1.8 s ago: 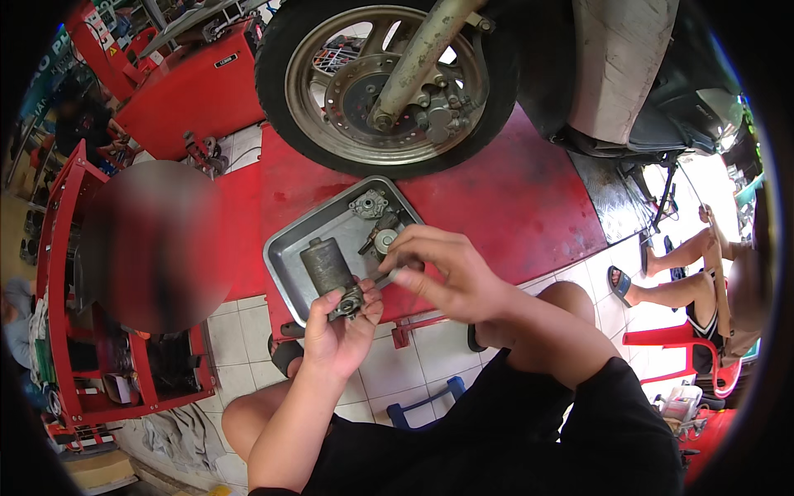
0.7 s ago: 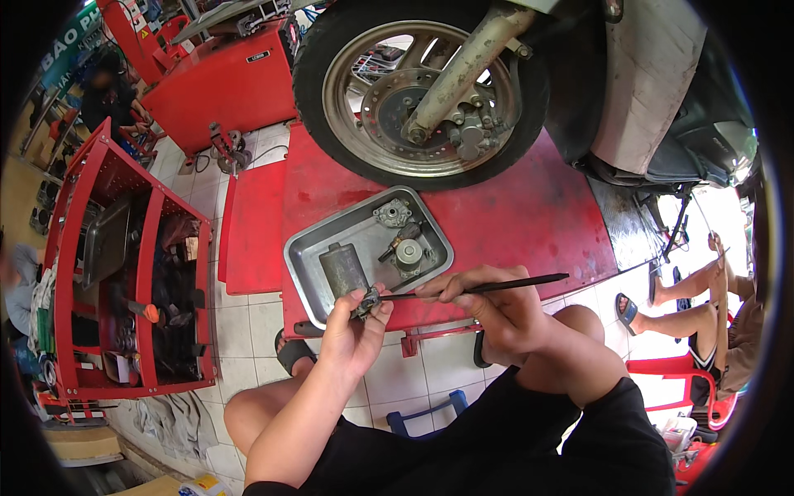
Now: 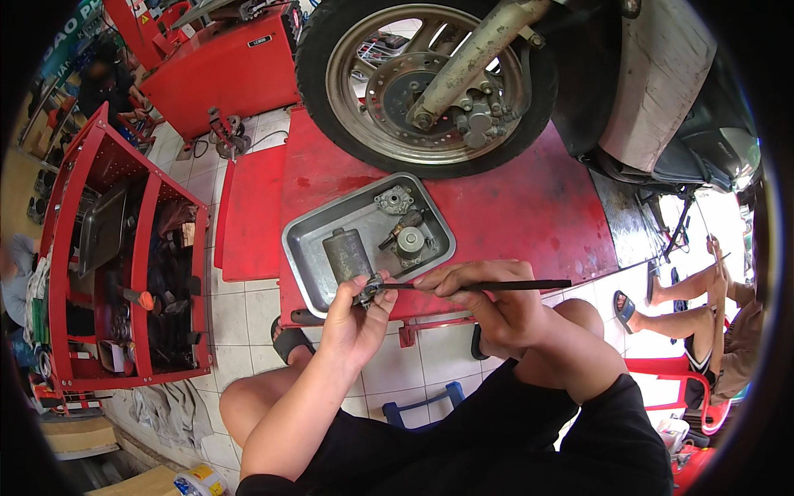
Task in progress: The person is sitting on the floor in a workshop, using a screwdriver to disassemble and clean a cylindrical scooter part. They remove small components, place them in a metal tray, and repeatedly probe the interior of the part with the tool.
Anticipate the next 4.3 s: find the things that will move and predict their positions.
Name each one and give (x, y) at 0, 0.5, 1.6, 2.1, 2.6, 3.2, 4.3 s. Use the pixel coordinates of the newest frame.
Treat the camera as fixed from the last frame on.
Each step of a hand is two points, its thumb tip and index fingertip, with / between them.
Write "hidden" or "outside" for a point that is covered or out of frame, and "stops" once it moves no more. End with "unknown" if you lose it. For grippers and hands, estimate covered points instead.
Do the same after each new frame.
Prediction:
grey cylindrical starter motor: (351, 264) (350, 263) (363, 272) (264, 234) (239, 233) (268, 227) (355, 251)
long black screwdriver: (479, 286) (479, 291) (475, 299) (390, 263) (351, 271) (377, 251) (376, 282)
left hand: (361, 277)/(369, 271) (361, 277)/(371, 270) (371, 286)/(378, 282) (266, 242)/(289, 232) (240, 243)/(268, 230) (270, 238)/(298, 226) (357, 261)/(378, 255)
right hand: (462, 291)/(447, 290) (464, 295)/(451, 296) (452, 297)/(436, 300) (403, 273)/(397, 271) (362, 278)/(362, 273) (375, 275)/(373, 266) (385, 295)/(377, 281)

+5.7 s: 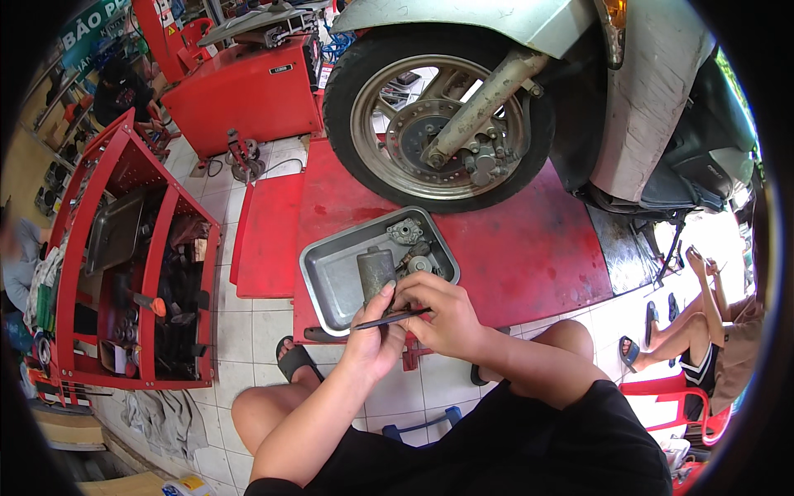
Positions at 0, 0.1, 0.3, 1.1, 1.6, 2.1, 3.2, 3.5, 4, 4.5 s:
grey cylindrical starter motor: (378, 278) (377, 279) (384, 271) (353, 267) (342, 266) (346, 266) (366, 271) (373, 274) stops
long black screwdriver: (397, 317) (398, 321) (401, 326) (387, 327) (389, 328) (382, 322) (388, 333) (416, 337) (419, 340) (424, 335)
left hand: (380, 285)/(402, 286) (379, 286)/(401, 287) (387, 286)/(398, 288) (350, 279)/(367, 277) (354, 288)/(357, 272) (368, 308)/(355, 273) (355, 283)/(376, 277) (375, 284)/(394, 283) (384, 286)/(401, 285) (381, 289)/(400, 290)
right hand: (408, 317)/(400, 300) (407, 318)/(399, 301) (405, 319)/(402, 303) (374, 316)/(383, 300) (370, 318)/(378, 296) (371, 316)/(384, 299) (379, 319)/(394, 299) (394, 320)/(400, 303) (401, 318)/(404, 302) (403, 321)/(404, 304)

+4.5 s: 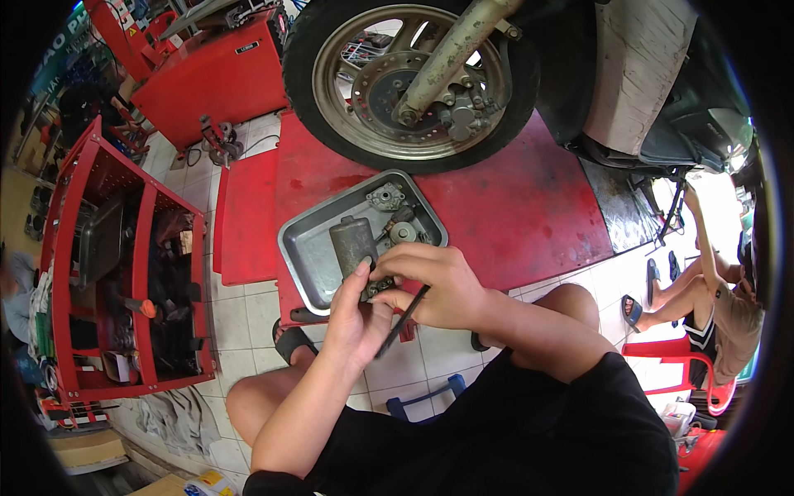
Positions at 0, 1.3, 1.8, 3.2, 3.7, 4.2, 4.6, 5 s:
grey cylindrical starter motor: (356, 250) (367, 252) (365, 242) (299, 254) (295, 217) (329, 232) stops
long black screwdriver: (409, 311) (410, 312) (404, 309) hidden (330, 196) (365, 288) (379, 304) (363, 284)
left hand: (359, 264)/(382, 263) (369, 267)/(394, 263) (366, 258)/(393, 256) (291, 236)/(315, 221) (283, 203)/(309, 196) (315, 223)/(342, 230) (318, 238)/(352, 248) (328, 236)/(352, 236)
right hand: (385, 298)/(384, 279) (385, 306)/(392, 282) (380, 299)/(387, 277) (176, 63)/(187, 46) (370, 236)/(393, 200) (394, 306)/(386, 277) (371, 286)/(357, 260) (352, 273)/(346, 256)

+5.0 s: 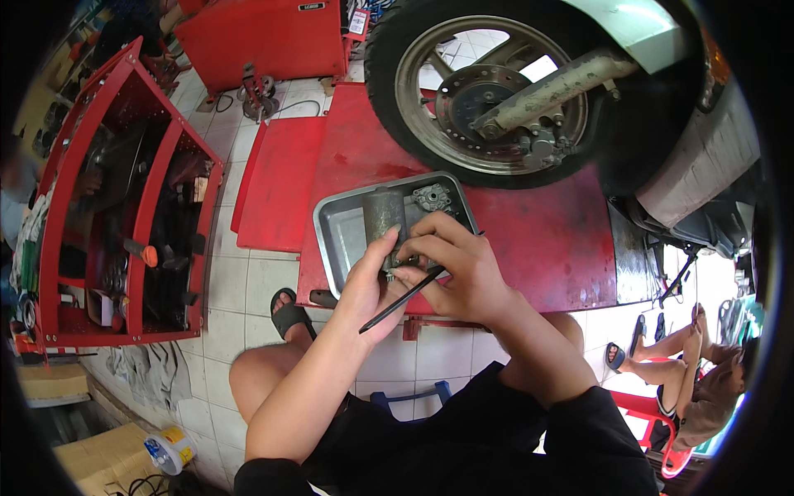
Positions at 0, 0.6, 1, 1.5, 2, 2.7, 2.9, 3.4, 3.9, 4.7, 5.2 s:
grey cylindrical starter motor: (386, 224) (377, 235) (363, 228) (362, 228) (377, 239) (389, 245) (376, 243) (369, 250) (378, 249) (385, 251) (385, 252)
long black screwdriver: (419, 285) (397, 303) (388, 289) (378, 303) (398, 323) (426, 307) (468, 228) (486, 250) (502, 255) (494, 259) (499, 269)
left hand: (390, 227)/(409, 231) (372, 242)/(390, 245) (358, 247)/(370, 240) (344, 242)/(363, 245) (374, 250)/(393, 254) (385, 249)/(408, 253) (370, 243)/(392, 250) (365, 245)/(383, 254) (377, 246)/(392, 253) (388, 253)/(398, 257) (388, 254)/(398, 258)
right hand: (408, 271)/(410, 253) (395, 280)/(396, 261) (373, 286)/(379, 262) (365, 295)/(375, 270) (386, 296)/(398, 274) (405, 292)/(416, 264) (450, 247)/(440, 241) (459, 259)/(442, 257) (463, 265)/(451, 263) (452, 279)/(442, 265) (442, 281)/(438, 269)

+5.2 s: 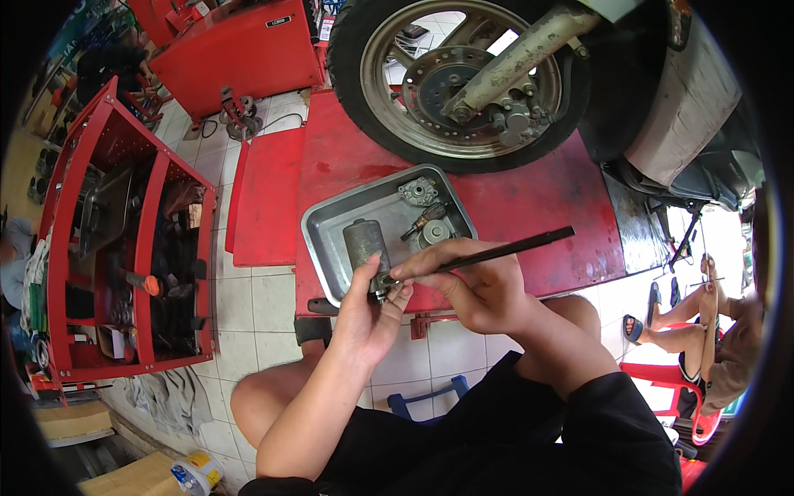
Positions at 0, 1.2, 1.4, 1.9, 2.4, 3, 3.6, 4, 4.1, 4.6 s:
grey cylindrical starter motor: (368, 255) (335, 235) (324, 250) (333, 237) (328, 241) (347, 244) stops
long black screwdriver: (481, 257) (500, 212) (513, 189) (525, 167) (569, 179) (521, 162) (525, 165) (523, 171) (520, 170) (507, 174)
left hand: (372, 256)/(385, 259) (336, 236)/(345, 243) (324, 241)/(329, 249) (332, 220)/(329, 237) (321, 213)/(306, 240) (348, 245)/(318, 234) (423, 247)/(397, 214) (419, 244)/(410, 219) (412, 237)/(409, 222) (393, 233)/(389, 226)
right hand: (424, 277)/(417, 266) (442, 231)/(441, 221) (456, 208)/(457, 200) (504, 194)/(507, 183) (555, 201)/(557, 190) (523, 213)/(531, 202) (531, 215)/(539, 207) (532, 221)/(540, 213) (531, 221)/(538, 213) (526, 227)/(526, 221)

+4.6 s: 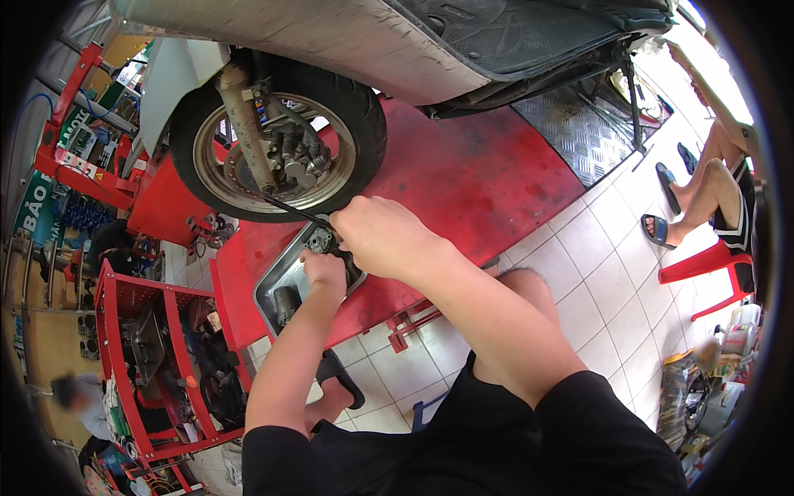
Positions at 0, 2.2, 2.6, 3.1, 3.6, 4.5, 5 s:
long black screwdriver: (308, 217) (292, 355) (305, 373) (314, 366) (273, 327) (348, 230) (330, 239)
open motor housing with armature: hidden (272, 344) (257, 355) (262, 353) (257, 344) (254, 343) (262, 339)
left hand: (327, 278)/(325, 273) (319, 335)/(305, 327) (316, 345)/(291, 330) (319, 341)/(294, 328) (302, 337)/(289, 326) (310, 336)/(289, 315) (315, 333)/(294, 320)
right hand: (358, 243)/(357, 238) (276, 334)/(272, 327) (296, 355)/(274, 351) (301, 353)/(283, 349) (266, 338)/(266, 325) (333, 246)/(338, 232) (321, 250)/(326, 236)

